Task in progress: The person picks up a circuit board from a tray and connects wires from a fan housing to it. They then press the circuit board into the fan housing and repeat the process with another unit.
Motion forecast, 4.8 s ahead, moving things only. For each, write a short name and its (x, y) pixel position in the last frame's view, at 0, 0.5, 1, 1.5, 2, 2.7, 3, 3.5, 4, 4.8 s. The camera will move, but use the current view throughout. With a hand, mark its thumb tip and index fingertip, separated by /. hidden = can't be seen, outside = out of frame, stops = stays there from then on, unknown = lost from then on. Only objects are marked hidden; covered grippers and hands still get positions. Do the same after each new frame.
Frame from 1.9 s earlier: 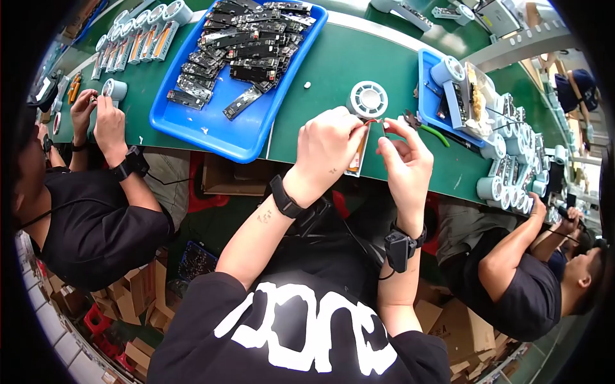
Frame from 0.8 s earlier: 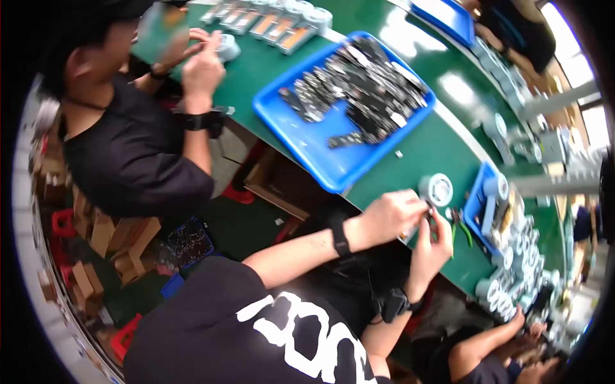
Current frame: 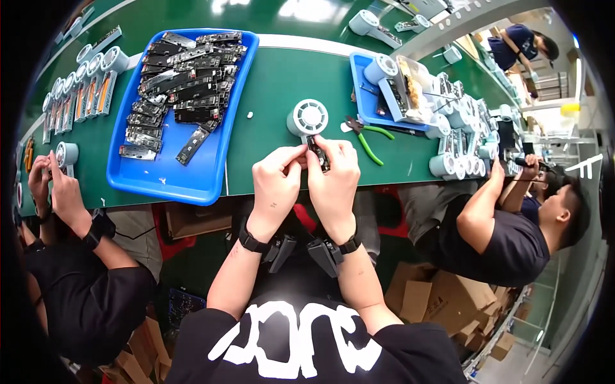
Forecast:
light blue handheld fan housing: (311, 134) (317, 136) (335, 30) (321, 3) (334, 5) (353, 8) stops
black circuit board: (320, 156) (309, 143) hidden hidden hidden hidden hidden hidden hidden hidden
light blue handheld fan housing: (110, 76) (110, 76) (110, 76) (110, 76) (110, 76) (109, 73) (288, 128) (313, 142) stops
black circuit board: (192, 145) (192, 145) (192, 145) (192, 145) (192, 145) (192, 145) (192, 145) (192, 145) (183, 164) (280, 231)
left hand: (297, 157)/(304, 143) (287, 160)/(294, 153) (295, 204)/(295, 178) (112, 190)/(100, 180) (116, 192)/(94, 182) (123, 186)/(102, 175) (122, 181)/(101, 172) (109, 191)/(98, 177) (180, 185)/(175, 178) (267, 226)/(268, 207)
right hand: (314, 154)/(318, 138) (306, 164)/(312, 136) (321, 38)/(322, 23) (301, 12)/outside (244, 5)/outside (131, 61)/(122, 30) (322, 122)/(303, 79) (347, 154)/(351, 138) (346, 167)/(346, 157) (299, 229)/(291, 218)

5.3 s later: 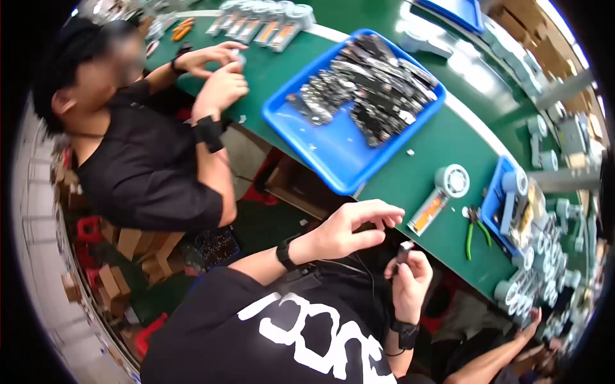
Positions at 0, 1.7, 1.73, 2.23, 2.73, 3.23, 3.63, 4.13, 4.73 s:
black circuit board: (403, 254) (408, 191) (406, 194) (411, 186) (416, 178) (400, 167) (403, 164) (396, 169) (400, 175)
left hand: (374, 254)/(399, 226) (413, 199)/(419, 183) (413, 200)/(421, 184) (441, 200)/(441, 185) (429, 188)/(427, 187) (419, 171)/(417, 172) (421, 169)/(419, 168) (415, 172)/(414, 172) (410, 172)/(414, 156)
right hand: (399, 266)/(403, 253) (431, 188)/(432, 186) (430, 188)/(432, 185) (446, 192)/(452, 182) (432, 193)/(439, 186) (423, 175)/(433, 167) (428, 175)/(435, 169) (418, 178)/(423, 175) (430, 179)/(434, 174)

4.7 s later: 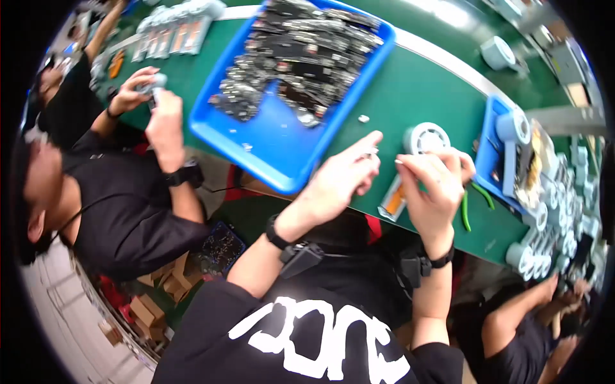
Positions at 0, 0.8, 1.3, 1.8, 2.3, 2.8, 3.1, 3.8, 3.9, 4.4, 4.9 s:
black circuit board: (361, 173) (371, 181) (370, 179) (367, 172) (375, 177) (381, 181) (370, 168) (382, 182) (390, 189) (439, 177) (432, 194)
left hand: (376, 165)/(384, 140) (384, 186)/(389, 151) (382, 186)/(385, 151) (364, 179)/(375, 151) (393, 191)/(408, 175) (381, 178)/(395, 163) (375, 173)/(384, 158) (394, 178)/(389, 161) (393, 183)/(391, 165) (387, 183)/(406, 177) (402, 172)/(407, 165)
right hand: (404, 169)/(406, 165) (392, 166)/(394, 163) (391, 165)/(392, 163) (380, 167)/(380, 163) (411, 189)/(416, 184) (393, 176)/(401, 171) (384, 168)/(388, 163) (382, 201)/(404, 166) (380, 195)/(406, 162) (432, 190)/(440, 155) (431, 198)/(432, 160)

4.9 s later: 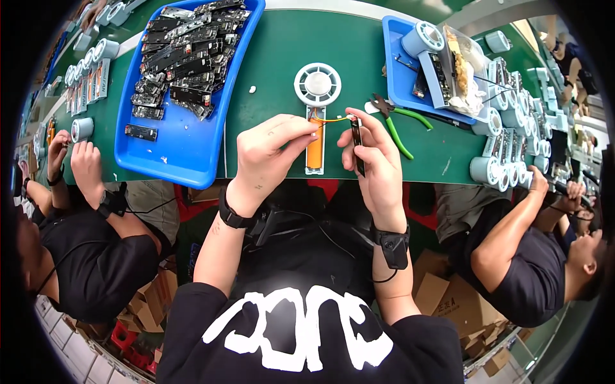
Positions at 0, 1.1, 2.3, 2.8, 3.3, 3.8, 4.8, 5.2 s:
black circuit board: (357, 145) (377, 156) (347, 147) (344, 142) (366, 156) (361, 153) (362, 105) (354, 103)
left hand: (312, 133)/(312, 125) (345, 149)/(343, 142) (325, 135)/(324, 132) (321, 134)/(321, 131) (339, 162)/(328, 164) (338, 153)/(331, 154) (321, 137)/(321, 124) (330, 123)/(331, 117)
right hand: (356, 150)/(345, 110) (375, 155)/(371, 120) (345, 150)/(342, 124) (337, 150)/(340, 124) (363, 169)/(359, 145) (365, 157)/(356, 134) (370, 114)/(359, 98) (355, 109)/(345, 93)

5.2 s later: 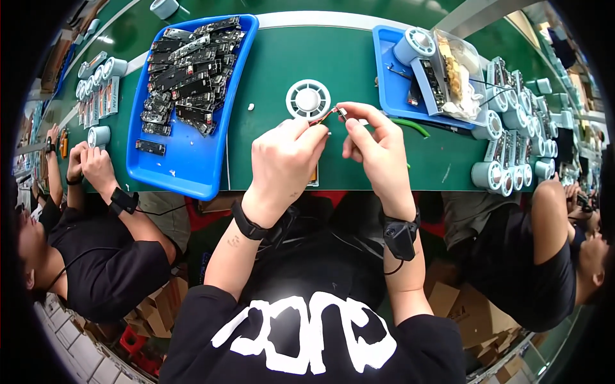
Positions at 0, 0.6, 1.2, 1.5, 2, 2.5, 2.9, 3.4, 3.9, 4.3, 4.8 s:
black circuit board: (344, 117) (338, 151) (337, 155) (336, 153) (337, 155) (335, 150) (334, 148) (332, 149) (328, 150) (333, 137) (336, 129)
left hand: (323, 138)/(322, 132) (317, 151)/(313, 146) (318, 151)/(316, 149) (318, 150)/(314, 149) (321, 149)/(315, 150) (320, 149)/(313, 148) (319, 147)/(312, 145) (319, 148)/(312, 143) (316, 147)/(309, 141) (307, 149)/(303, 136) (305, 136)/(304, 133)
right hand: (345, 123)/(335, 108) (333, 161)/(334, 139) (333, 165)/(333, 143) (334, 162)/(333, 142) (334, 164)/(335, 142) (337, 160)/(333, 139) (338, 156)/(328, 137) (338, 156)/(327, 138) (337, 154)/(321, 140) (335, 144)/(326, 126) (331, 137)/(330, 120)

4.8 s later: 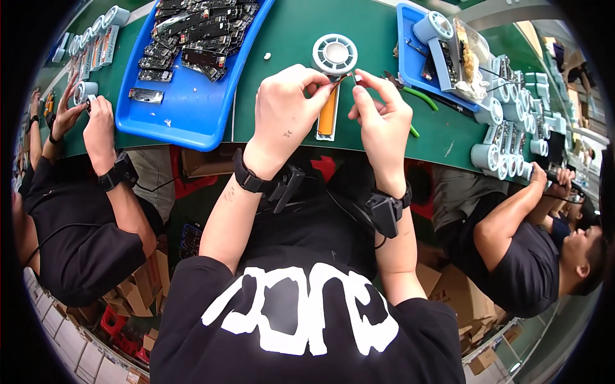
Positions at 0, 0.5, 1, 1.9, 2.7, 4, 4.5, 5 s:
black circuit board: (358, 83) (341, 91) (347, 89) (343, 91) (337, 94) (350, 85) (344, 83) (344, 87)
left hand: (326, 85)/(324, 82) (323, 90)/(321, 81) (316, 141)/(315, 121) (327, 114)/(326, 86) (323, 112)/(328, 76) (330, 81)/(328, 76) (329, 69)/(323, 67) (323, 77)/(331, 70)
right hand: (353, 89)/(353, 73) (337, 98)/(344, 80) (344, 95)/(347, 80) (343, 96)/(346, 81) (333, 100)/(340, 84) (351, 88)/(346, 74) (346, 89)/(339, 76) (350, 92)/(341, 78)

